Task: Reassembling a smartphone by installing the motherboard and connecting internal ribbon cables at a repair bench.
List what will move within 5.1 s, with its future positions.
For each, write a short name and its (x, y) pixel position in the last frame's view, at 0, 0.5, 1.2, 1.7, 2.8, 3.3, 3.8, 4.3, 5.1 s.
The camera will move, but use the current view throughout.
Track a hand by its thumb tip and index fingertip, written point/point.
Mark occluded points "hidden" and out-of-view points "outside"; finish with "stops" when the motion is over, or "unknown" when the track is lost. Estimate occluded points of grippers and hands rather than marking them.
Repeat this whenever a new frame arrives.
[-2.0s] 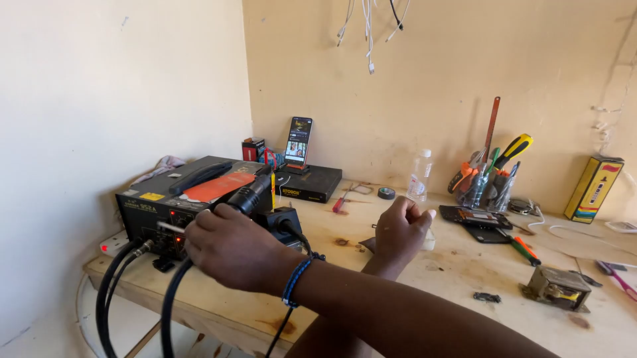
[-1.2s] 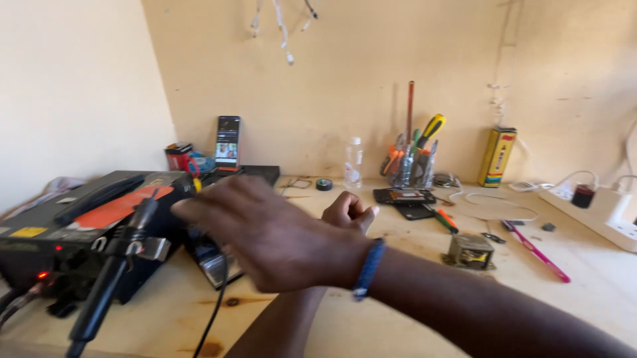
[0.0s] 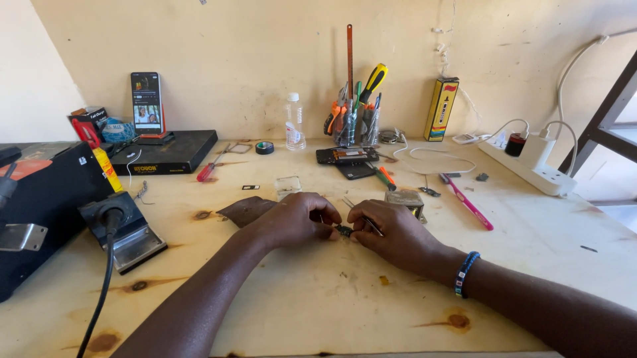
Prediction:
metal tweezers: (369, 222) (368, 219) (370, 218) (369, 219) (368, 219) (370, 219) (371, 193) (373, 196) (377, 204)
left hand: (333, 234)/(339, 225) (331, 231)/(341, 220) (337, 225)/(346, 213) (338, 227)/(346, 212) (337, 221)/(345, 209) stops
right hand: (356, 233)/(350, 222) (357, 230)/(348, 220) (354, 233)/(346, 220) (356, 233)/(347, 219) (354, 232)/(347, 219) (354, 231)/(346, 218) (366, 195)/(363, 206) (361, 200)/(358, 207) (347, 223)/(357, 213)

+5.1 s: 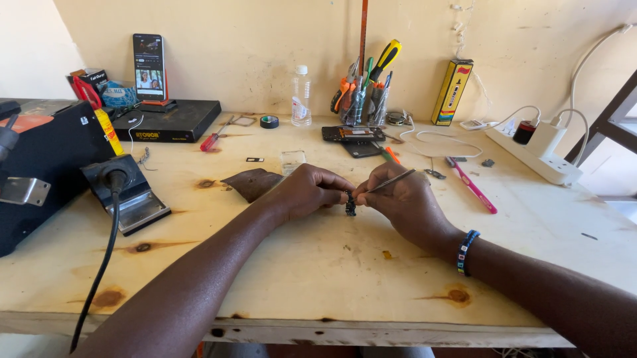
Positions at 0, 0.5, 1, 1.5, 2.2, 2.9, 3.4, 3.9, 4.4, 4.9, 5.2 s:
small dark circuit board: (350, 205) (350, 205) (350, 205) (353, 204) (347, 193) (346, 192) (337, 202) (337, 201) (334, 197) (343, 168) (342, 164)
metal tweezers: (387, 183) (386, 184) (386, 185) (395, 183) (376, 187) (383, 218) (370, 193) (383, 232) (381, 224) (379, 216) (379, 216)
left hand: (345, 198)/(354, 188) (346, 197)/(355, 187) (347, 198)/(356, 186) (344, 197)/(352, 188) (341, 183)/(347, 173) (338, 190)/(357, 188) (329, 199)/(329, 195) (326, 199)/(327, 196) (324, 198)/(329, 193) (332, 168)/(334, 162) (330, 163)/(335, 154)
right hand: (355, 200)/(366, 191) (356, 201)/(366, 191) (357, 200)/(366, 191) (372, 187)/(365, 185) (371, 188)/(365, 184) (366, 198)/(358, 199) (368, 204)/(365, 183) (359, 202)/(358, 198) (346, 198)/(342, 196) (356, 171)/(353, 163) (355, 168)/(354, 158)

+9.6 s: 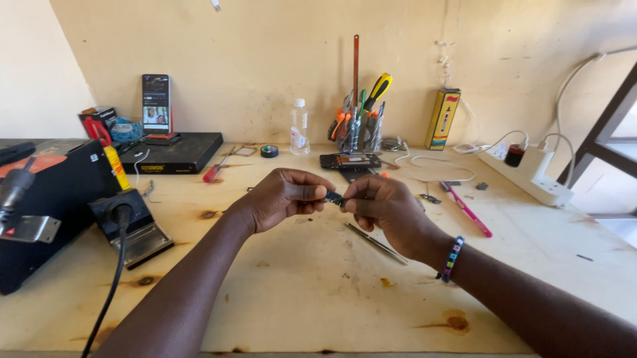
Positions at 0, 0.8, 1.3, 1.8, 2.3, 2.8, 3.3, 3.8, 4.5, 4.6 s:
small dark circuit board: (335, 199) (341, 215) (337, 225) (341, 223) (327, 230) (321, 233) (322, 236) (321, 234) (322, 227) (321, 226)
pink toothbrush: (467, 209) (467, 209) (467, 209) (464, 212) (408, 178) (372, 223) (372, 226) (371, 232) (375, 217) (369, 221)
left hand: (325, 193)/(331, 185) (333, 202)/(334, 213) (332, 208)/(333, 218) (334, 208)/(339, 219) (325, 219)/(323, 227) (317, 217)/(322, 228) (320, 220)/(318, 228) (319, 221)/(319, 230) (314, 223)/(310, 229) (311, 223)/(310, 229)
right hand: (347, 206)/(347, 196) (386, 109)/(378, 112) (390, 124)/(385, 131) (450, 193)/(453, 199) (394, 175)/(374, 168) (349, 227)/(335, 220) (357, 229)/(333, 224) (356, 236)/(332, 232) (349, 217)/(338, 213) (345, 226)/(336, 225)

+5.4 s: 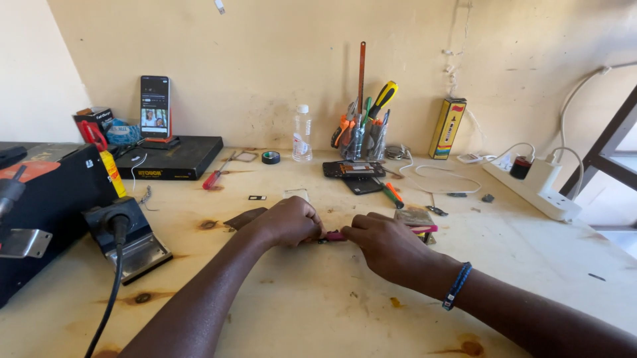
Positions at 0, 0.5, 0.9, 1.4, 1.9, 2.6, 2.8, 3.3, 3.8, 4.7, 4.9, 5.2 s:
small dark circuit board: (329, 237) (332, 233) (342, 229) (348, 222) (347, 222) (347, 224) (339, 224) (338, 231) (335, 223) (336, 233) stops
pink toothbrush: (381, 233) (389, 224) (389, 224) (392, 220) (392, 221) (422, 186) (478, 180) (510, 241) hidden hidden hidden hidden
left hand: (319, 234)/(322, 236) (322, 230)/(322, 234) (336, 228)/(337, 237) (345, 211)/(347, 228) (341, 214)/(346, 221) (338, 216)/(340, 218) (331, 221)/(332, 217) (334, 220)/(335, 224) (328, 212)/(329, 222) (333, 219)/(332, 229) (334, 219)/(333, 226) (333, 217)/(333, 223)
right hand: (357, 238)/(347, 239) (365, 219)/(355, 214) (356, 225)/(352, 220) (361, 218)/(360, 219) (361, 218)/(358, 220) (391, 186)/(391, 183) (450, 177)/(447, 179) (464, 224)/(474, 225) (366, 202)/(367, 202) (357, 183)/(345, 161) (357, 181)/(346, 162) (357, 180)/(353, 164)

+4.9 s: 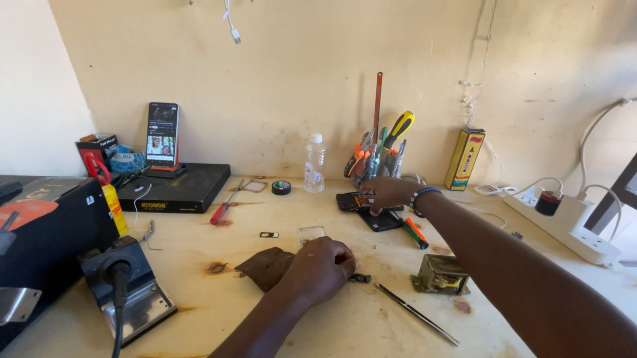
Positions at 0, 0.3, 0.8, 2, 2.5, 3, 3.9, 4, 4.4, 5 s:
small dark circuit board: (359, 278) (358, 277) (359, 277) hidden (338, 267) (335, 266) (336, 267) (336, 266) (331, 271) (329, 270)
opened black smartphone with exposed battery: (366, 201) (369, 201) (356, 187) (306, 227) (309, 229) stops
left hand: (358, 262)/(356, 269) (357, 259)/(356, 266) (344, 230)/(346, 233) (309, 199)/(316, 204) (310, 198)/(319, 212) (314, 198)/(321, 212) (320, 196)/(327, 210) (322, 197)/(328, 211) (320, 199)/(326, 214) (316, 198)/(327, 213)
right hand: (374, 214)/(361, 193) (375, 213)/(370, 195) (359, 206)/(361, 185) (362, 258)/(363, 262) (341, 275)/(341, 270) (343, 272)/(345, 266) (352, 261)/(345, 264) (353, 262)/(346, 265) (347, 268)/(339, 269) (348, 273)/(339, 269)

